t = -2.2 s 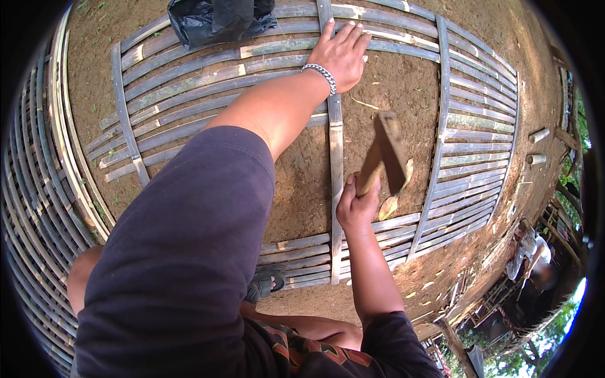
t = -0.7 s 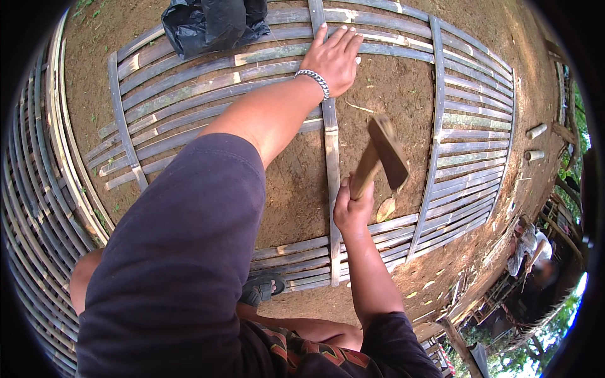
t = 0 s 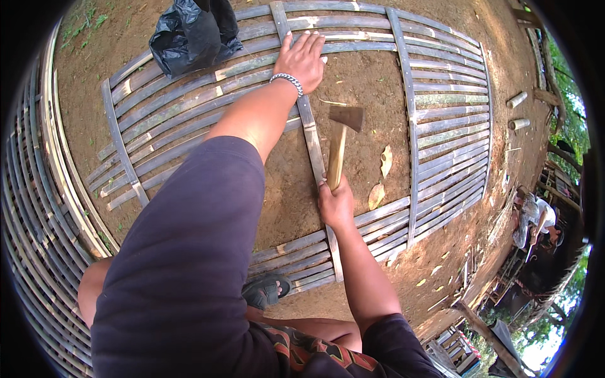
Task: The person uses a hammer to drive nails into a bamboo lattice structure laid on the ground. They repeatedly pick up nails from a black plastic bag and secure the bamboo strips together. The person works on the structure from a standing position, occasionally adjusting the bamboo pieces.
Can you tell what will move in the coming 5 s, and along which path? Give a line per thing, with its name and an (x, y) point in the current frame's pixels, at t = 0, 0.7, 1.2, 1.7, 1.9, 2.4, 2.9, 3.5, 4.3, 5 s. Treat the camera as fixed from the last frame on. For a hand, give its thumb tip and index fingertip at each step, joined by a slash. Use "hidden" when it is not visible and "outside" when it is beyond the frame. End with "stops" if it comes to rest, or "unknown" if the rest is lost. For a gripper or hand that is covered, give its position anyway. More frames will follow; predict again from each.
wooden-handled hatchet: (338, 146) (355, 159) (353, 160) (349, 159) (347, 154) (326, 87) (323, 95) (326, 90) (358, 150) (337, 139)
left hand: (318, 57)/(318, 35) (178, 41)/(174, 39) (196, 45)/(191, 31) (158, 47)/(156, 48) (192, 134)/(191, 133) (195, 162)/(198, 158) (197, 162)/(198, 159) (198, 162)/(199, 159) (247, 140)/(248, 137) (255, 133)/(255, 130)
right hand: (321, 181)/(326, 174) (325, 176)/(329, 176) (324, 175)/(329, 176) (322, 175)/(326, 175) (318, 176)/(323, 174) (305, 122)/(317, 118) (301, 118)/(316, 113) (301, 119)/(315, 118) (324, 158)/(328, 159) (312, 158)/(318, 160)

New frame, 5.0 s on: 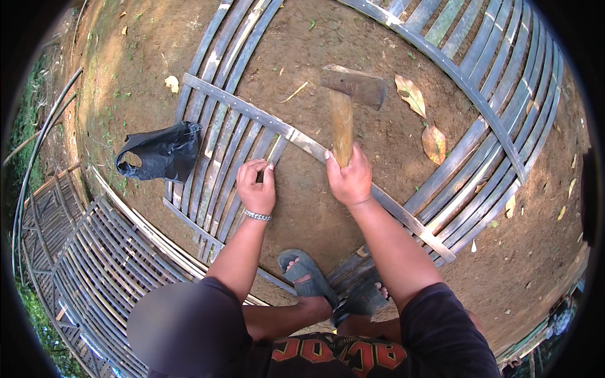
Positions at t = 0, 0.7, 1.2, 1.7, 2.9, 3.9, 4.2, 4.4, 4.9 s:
wooden-handled hatchet: (342, 115) (341, 112) (340, 112) (339, 112) (343, 105) (340, 106) (341, 111) (345, 112) (355, 112)
small metal nail: hidden (271, 167) (271, 166) (272, 165) (273, 162) (272, 162) (271, 164) (274, 164) (293, 176)
left hand: (270, 167)/(267, 166) (272, 168)/(270, 170) (272, 168)/(270, 169) (272, 168)/(271, 168) (272, 164)/(271, 165) (272, 165)/(271, 165) (271, 167)/(270, 166) (275, 168)/(273, 166) (296, 177)/(287, 179)

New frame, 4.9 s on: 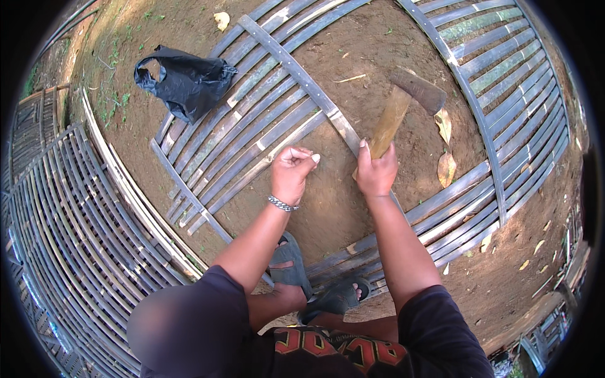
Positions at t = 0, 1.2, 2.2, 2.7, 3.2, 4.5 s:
wooden-handled hatchet: (392, 118) (392, 116) (394, 115) (394, 115) (384, 106) (371, 129)
small metal nail: (313, 155) (328, 105) (330, 105) (329, 104) (335, 105) (336, 105)
left hand: (315, 157)/(306, 156) (329, 109)/(324, 105) (330, 108)/(328, 106) stops
right hand: (362, 143)/(374, 141) (363, 142)/(374, 141) (363, 142)/(375, 141) (363, 142)/(375, 142) (367, 149)/(376, 143) (374, 165)/(379, 139)

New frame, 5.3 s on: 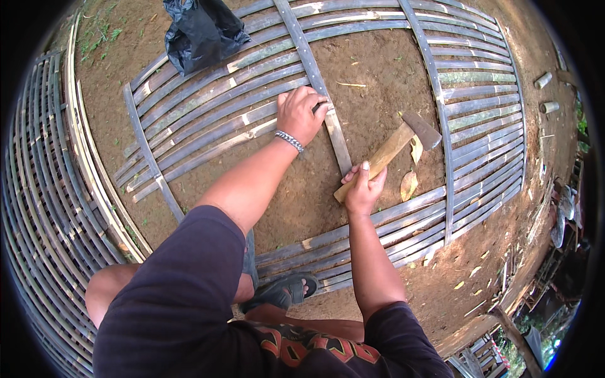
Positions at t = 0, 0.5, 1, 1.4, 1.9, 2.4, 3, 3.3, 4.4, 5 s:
wooden-handled hatchet: (394, 148) (394, 153) (377, 122) (365, 119) (377, 109) (361, 119) (373, 122) (380, 138) (358, 119) (375, 110)
left hand: (325, 109)/(323, 102) (373, 137)/(377, 120) (370, 151)/(361, 147) (367, 148)/(357, 148) (366, 148)/(359, 147) (367, 146)/(360, 145) (366, 148)/(359, 146) (370, 146)/(364, 142) (370, 148)/(362, 147) (368, 148)/(361, 147)
right hand: (363, 162)/(368, 159) (364, 167)/(370, 163) (388, 155)/(390, 140) (385, 140)/(386, 128) (389, 136)/(391, 123) (387, 140)/(388, 126) (388, 140)/(388, 127) (387, 144)/(388, 129) (401, 119)/(394, 111) (389, 138)/(390, 124)

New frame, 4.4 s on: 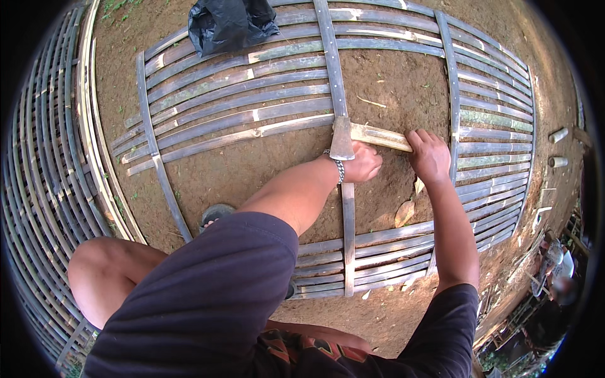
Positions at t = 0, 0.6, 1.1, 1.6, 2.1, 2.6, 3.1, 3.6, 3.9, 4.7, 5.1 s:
wooden-handled hatchet: (371, 137) (391, 134) (406, 148) (379, 139) (418, 113) (447, 152) (386, 126) (377, 136) (413, 144) (405, 217) (397, 212)
left hand: (376, 168)/(368, 165) (374, 169)/(367, 166) (375, 168)/(366, 165) (376, 165)/(368, 162) (374, 169)/(366, 165) (376, 168)/(366, 165) (375, 168)/(366, 165) (375, 168)/(366, 166) (375, 169)/(366, 167) (378, 179)/(372, 169) (211, 158)/(213, 151)
right hand: (414, 147)/(408, 137) (398, 165)/(402, 151) (397, 167)/(403, 154) (397, 165)/(402, 152) (411, 158)/(420, 147) (401, 161)/(409, 149) (401, 157)/(407, 149) (401, 157)/(405, 151) (400, 157)/(404, 149) (370, 222)/(374, 225) (365, 227)/(371, 230)

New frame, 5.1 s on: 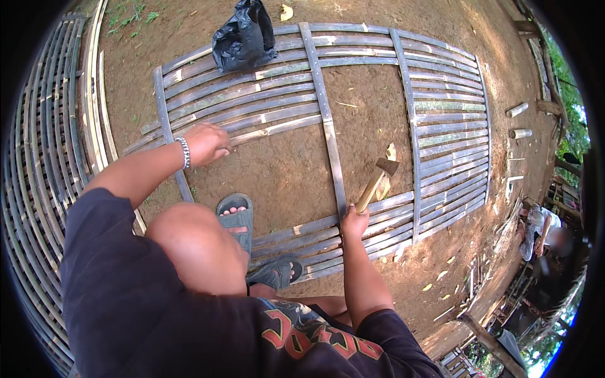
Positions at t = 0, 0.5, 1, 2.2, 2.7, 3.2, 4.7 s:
wooden-handled hatchet: (373, 185) (367, 177) stops
left hand: (224, 156)/(225, 150) (210, 155)/(212, 145) (212, 156)/(211, 145) (246, 38)/(247, 24) (241, 39)/(242, 25) (242, 40)/(244, 27) (158, 126)/(158, 126)
right hand: (351, 204)/(355, 206) (349, 204)/(367, 201) (339, 200)/(360, 188) (314, 205)/(338, 178) (313, 204)/(337, 178) (315, 206)/(336, 177) (324, 200)/(343, 176)

